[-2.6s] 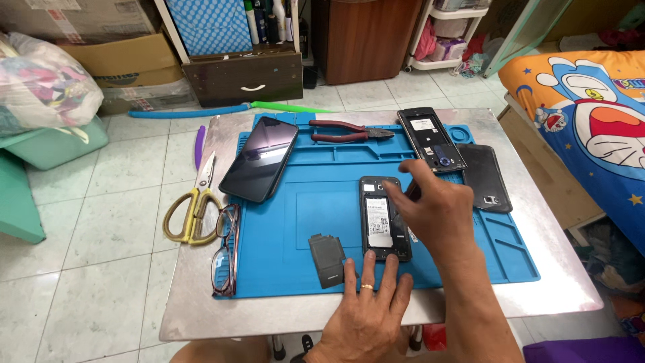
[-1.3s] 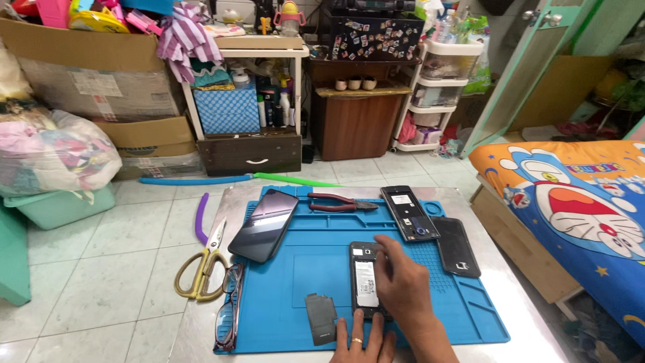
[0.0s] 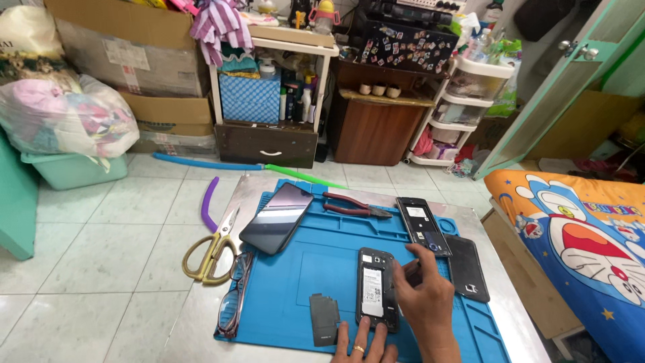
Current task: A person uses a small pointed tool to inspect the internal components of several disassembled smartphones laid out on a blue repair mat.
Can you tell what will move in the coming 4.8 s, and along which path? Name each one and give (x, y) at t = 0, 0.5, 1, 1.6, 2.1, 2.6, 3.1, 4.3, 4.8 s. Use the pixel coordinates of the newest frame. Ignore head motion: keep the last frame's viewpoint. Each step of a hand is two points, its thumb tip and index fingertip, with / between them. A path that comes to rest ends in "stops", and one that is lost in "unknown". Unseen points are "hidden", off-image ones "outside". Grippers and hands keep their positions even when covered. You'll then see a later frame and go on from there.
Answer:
left hand: (400, 359)/(389, 351) (395, 357)/(386, 350) (388, 341)/(380, 327) outside/(397, 347) outside/(399, 345) outside/(398, 345) outside/(397, 347) stops
right hand: (394, 265)/(406, 249) (398, 265)/(404, 244) (400, 264)/(406, 241) (404, 269)/(411, 244) (412, 272)/(410, 245) (405, 264)/(410, 242) (405, 266)/(408, 247) (421, 260)/(422, 249) (414, 263)/(414, 250)

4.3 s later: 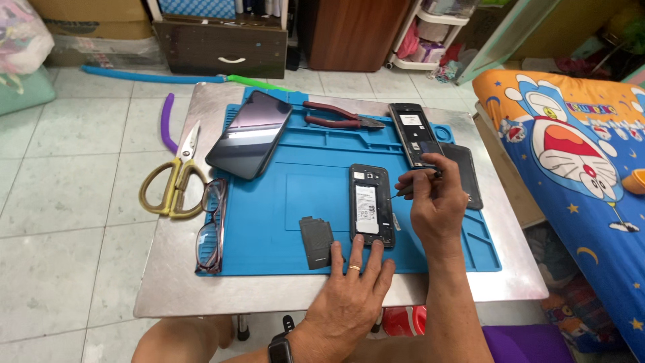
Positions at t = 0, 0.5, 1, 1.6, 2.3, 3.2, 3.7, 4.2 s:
left hand: (385, 286)/(390, 259) (384, 285)/(391, 259) (385, 280)/(392, 258) (386, 281)/(391, 258) (387, 287)/(393, 257) (389, 270)/(384, 260) stops
right hand: (421, 172)/(423, 159) (412, 176)/(413, 161) (413, 165)/(422, 155) (415, 171)/(418, 157) (412, 179)/(415, 153) (407, 168)/(415, 146) (400, 178)/(407, 144) (411, 170)/(422, 142)

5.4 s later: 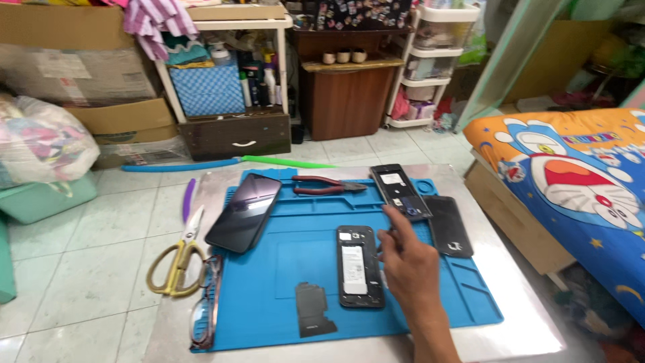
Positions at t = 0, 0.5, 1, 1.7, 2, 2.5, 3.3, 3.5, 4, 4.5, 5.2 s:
small dark precision screwdriver: (386, 245) hidden hidden (383, 243) (382, 245) (384, 241) (389, 237) (396, 245) (403, 283) (396, 279) (388, 277)
right hand: (382, 235)/(384, 208) (378, 234)/(381, 203) (387, 234)/(389, 203) (385, 237)/(389, 211) (383, 239)/(388, 213) (376, 247)/(388, 208) (382, 245)/(395, 211) (389, 245)/(404, 214) (410, 272)/(420, 253) (402, 270)/(409, 254) (390, 278)/(387, 251)

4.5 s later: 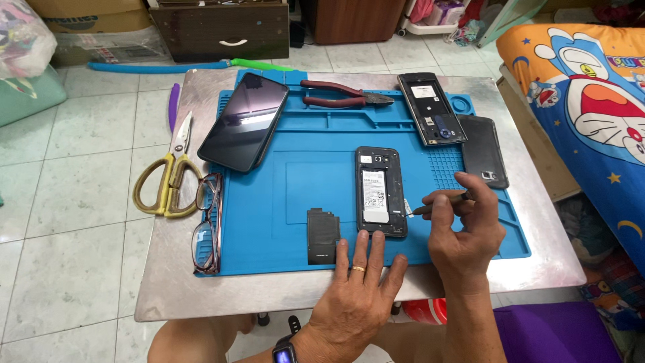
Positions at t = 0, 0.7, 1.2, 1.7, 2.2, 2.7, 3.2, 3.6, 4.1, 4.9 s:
small dark precision screwdriver: (435, 206) (426, 202) (428, 193) (428, 187) (426, 191) (424, 185) (429, 186) (429, 190) stops
left hand: (395, 278)/(403, 256) (395, 278)/(402, 257) (397, 275)/(403, 255) (394, 285)/(402, 255) (393, 281)/(402, 255) (399, 259)/(395, 251) stops
right hand: (443, 196)/(458, 178) (427, 204)/(431, 173) (426, 176)/(436, 165) (420, 176)/(432, 165) (421, 178)/(429, 147) (407, 175)/(428, 146) (415, 175)/(436, 140) (419, 179)/(425, 148) (421, 187)/(428, 151) (423, 183)/(430, 153)

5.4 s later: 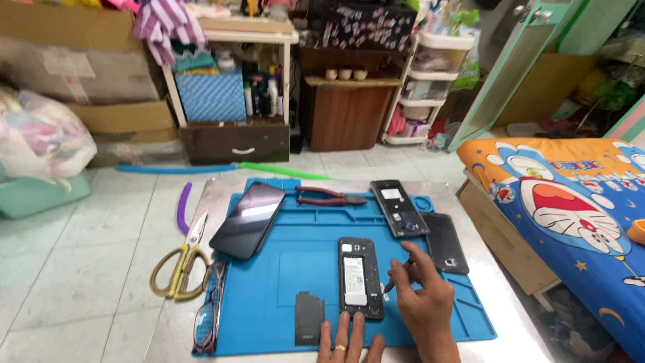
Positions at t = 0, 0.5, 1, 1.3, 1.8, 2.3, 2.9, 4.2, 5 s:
right hand: (394, 264)/(403, 243) (396, 266)/(406, 242) (395, 270)/(402, 247) (392, 270)/(397, 249) (390, 270)/(398, 248) (391, 273)/(402, 242) (390, 271)/(402, 238) (385, 274)/(399, 245) (384, 274)/(400, 245)

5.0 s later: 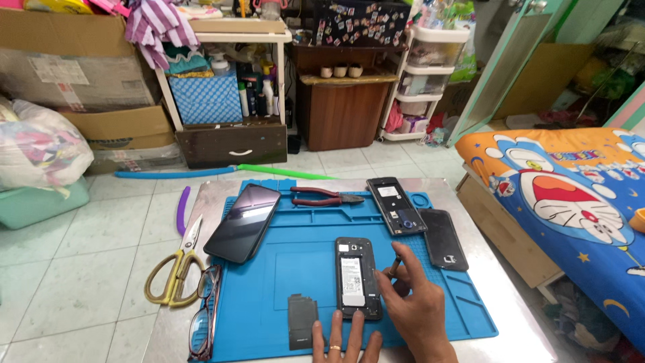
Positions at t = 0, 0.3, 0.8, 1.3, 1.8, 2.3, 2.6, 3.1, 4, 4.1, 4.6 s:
small dark precision screwdriver: (393, 268) (393, 267) (395, 266) (395, 266) (405, 276) (406, 288) (402, 288) (401, 289) (398, 287) (397, 281) (396, 275)
left hand: (382, 342)/(378, 334) (382, 342)/(376, 333) (382, 340)/(376, 337) (381, 348)/(377, 331) (369, 362)/(382, 337) (375, 362)/(381, 336) outside/(379, 335) (372, 360)/(379, 337) (380, 351)/(377, 334) (384, 354)/(378, 333) (386, 351)/(381, 333)
right hand: (379, 276)/(394, 246) (381, 276)/(391, 247) (381, 275)/(396, 243) (384, 275)/(398, 242) (390, 283)/(418, 249) (395, 291)/(419, 262) (391, 291)/(412, 263) (385, 285)/(406, 266) (386, 279)/(400, 266) (387, 278)/(391, 259) (388, 287)/(371, 268)

